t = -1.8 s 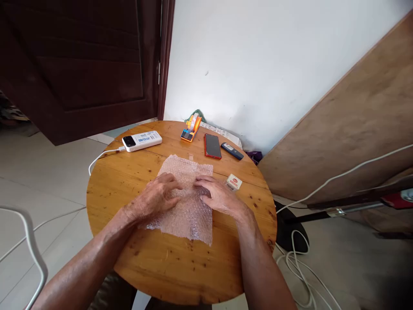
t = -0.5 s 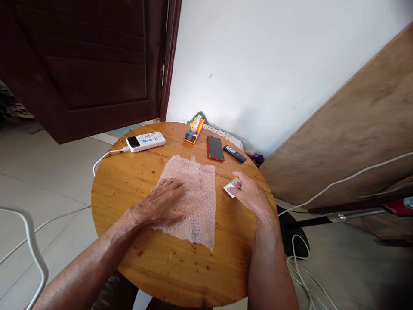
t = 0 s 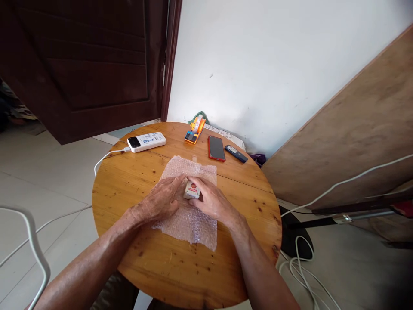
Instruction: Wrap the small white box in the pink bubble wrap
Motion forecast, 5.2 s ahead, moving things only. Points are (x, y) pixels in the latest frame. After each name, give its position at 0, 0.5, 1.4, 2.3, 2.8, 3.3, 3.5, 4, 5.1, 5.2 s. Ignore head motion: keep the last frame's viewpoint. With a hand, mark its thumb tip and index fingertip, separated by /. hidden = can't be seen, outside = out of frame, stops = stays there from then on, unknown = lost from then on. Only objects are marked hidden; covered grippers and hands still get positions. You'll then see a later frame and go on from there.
small white box with red logo: (192, 189) (191, 190) (189, 191) (191, 191) (189, 193) (189, 194) (189, 195) (188, 199) stops
pink bubble wrap sheet: (189, 201) (187, 191) (188, 189) (187, 185) (188, 183) (189, 183) (187, 183) (189, 187) stops
left hand: (173, 200)/(187, 175) (170, 193)/(182, 176) (179, 191)/(185, 186) (189, 192)/(192, 186) (183, 189)/(183, 180) (185, 189)/(184, 193) (185, 190)/(185, 194) (186, 193)/(187, 197) stops
right hand: (193, 198)/(185, 178) (192, 199)/(189, 182) (202, 193)/(204, 185) (204, 200)/(199, 204) (203, 187)/(202, 192) (200, 189)/(197, 192) (199, 190)/(197, 194) (199, 193)/(201, 200) (203, 190)/(198, 191) (203, 188)/(198, 188)

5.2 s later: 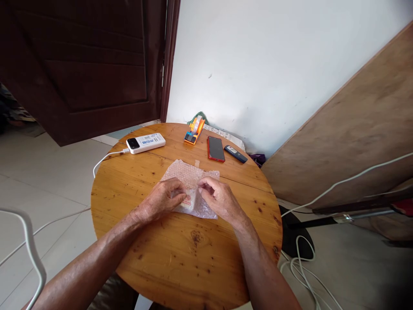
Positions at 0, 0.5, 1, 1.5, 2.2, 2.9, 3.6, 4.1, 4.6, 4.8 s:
right hand: (203, 189)/(198, 189) (196, 195)/(191, 194) (196, 193)/(191, 194) (199, 191)/(193, 191) (195, 193)/(193, 195) (188, 201)/(190, 201) (186, 207)/(188, 198) stops

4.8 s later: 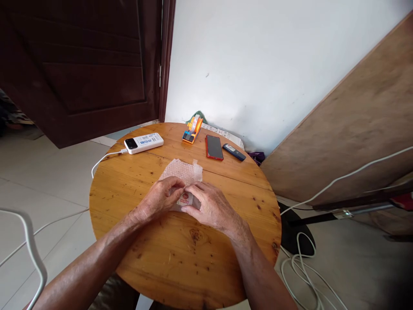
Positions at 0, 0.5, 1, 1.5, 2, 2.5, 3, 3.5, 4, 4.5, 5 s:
small white box with red logo: (185, 197) (185, 198) (185, 198) (185, 198) (185, 198) (185, 199) (185, 200) (189, 197) (191, 199) stops
pink bubble wrap sheet: (183, 184) (180, 185) (178, 185) (178, 185) (178, 185) (178, 185) (188, 182) (193, 184) (193, 183) (200, 188) (199, 188)
left hand: (182, 189)/(186, 191) (173, 183)/(174, 181) (157, 194)/(151, 198) (158, 191)/(150, 196) (159, 191)/(154, 198) (166, 189)/(156, 173) (182, 192)/(179, 189) (182, 202)/(191, 193) (186, 199)/(192, 197) (186, 198)/(193, 195) (188, 200)/(197, 198)
right hand: (184, 206)/(184, 196) (184, 207)/(184, 195) (184, 206)/(183, 195) (184, 208)/(184, 196) (184, 207)/(184, 196) (184, 207)/(178, 191) (185, 204)/(179, 197) (187, 206)/(186, 190) (189, 209)/(188, 184) (204, 195)/(200, 191) (204, 201)/(201, 191)

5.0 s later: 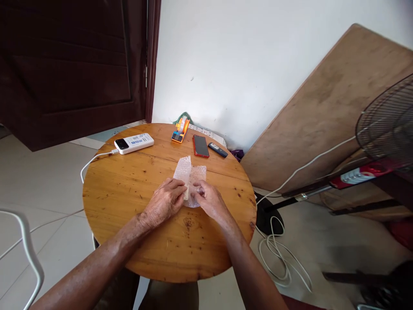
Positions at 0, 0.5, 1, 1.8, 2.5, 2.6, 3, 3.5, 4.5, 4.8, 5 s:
left hand: (181, 193)/(189, 191) (184, 196)/(190, 195) (184, 196)/(191, 195) (185, 195)/(188, 182) (182, 192)/(185, 182) (181, 192)/(185, 183) (181, 193)/(186, 184) (182, 194)/(188, 188) stops
right hand: (194, 193)/(191, 185) (195, 191)/(197, 192) (193, 187)/(196, 181) (191, 197)/(190, 182) (187, 202)/(189, 176) (189, 201)/(191, 177) (199, 184)/(190, 181) (198, 174)/(197, 169) (191, 168)/(192, 156) (192, 166)/(189, 157) (194, 167)/(192, 167)

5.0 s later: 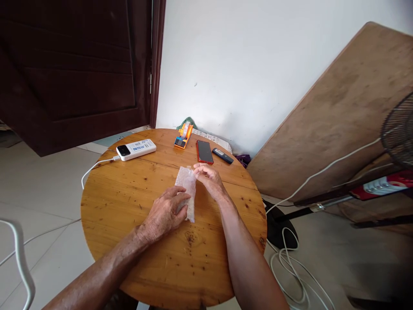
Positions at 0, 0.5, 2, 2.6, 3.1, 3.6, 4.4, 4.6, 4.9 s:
pink bubble wrap sheet: (187, 191) (186, 191) (187, 190) (189, 190) (188, 198) (185, 217) (185, 207) stops
left hand: (183, 205)/(190, 199) (183, 205)/(191, 200) (183, 207)/(195, 200) (183, 206)/(191, 199) (181, 204)/(181, 199) (182, 207)/(188, 200) (181, 207)/(182, 202) (179, 202)/(181, 202) (183, 202)/(182, 198)
right hand: (196, 175)/(194, 175) (188, 177)/(186, 174) (186, 178)/(188, 178) (189, 177)/(193, 179) (191, 193)/(189, 196) (191, 222)/(183, 215) (192, 209)/(186, 202) (186, 212)/(184, 194) (184, 209)/(185, 194)

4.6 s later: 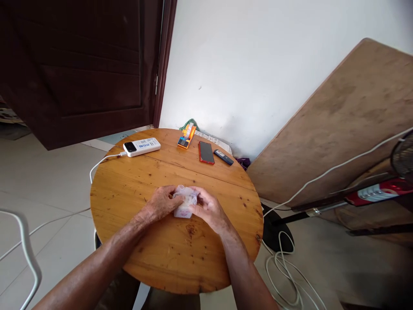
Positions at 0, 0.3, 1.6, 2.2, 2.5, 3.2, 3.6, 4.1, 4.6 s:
left hand: (182, 197)/(182, 197) (185, 197)/(184, 194) (190, 207)/(184, 183) (191, 205)/(194, 197) (191, 202)/(192, 194) (186, 197)/(192, 196) (183, 194)/(188, 191) (186, 196)/(189, 193) (183, 193)/(186, 187)
right hand: (188, 206)/(186, 189) (185, 203)/(187, 190) (194, 192)/(189, 193) (194, 196)/(187, 196) (194, 197)/(187, 196) (193, 203)/(183, 199) (190, 207)/(181, 202) (192, 207)/(186, 207) (189, 212)/(189, 186)

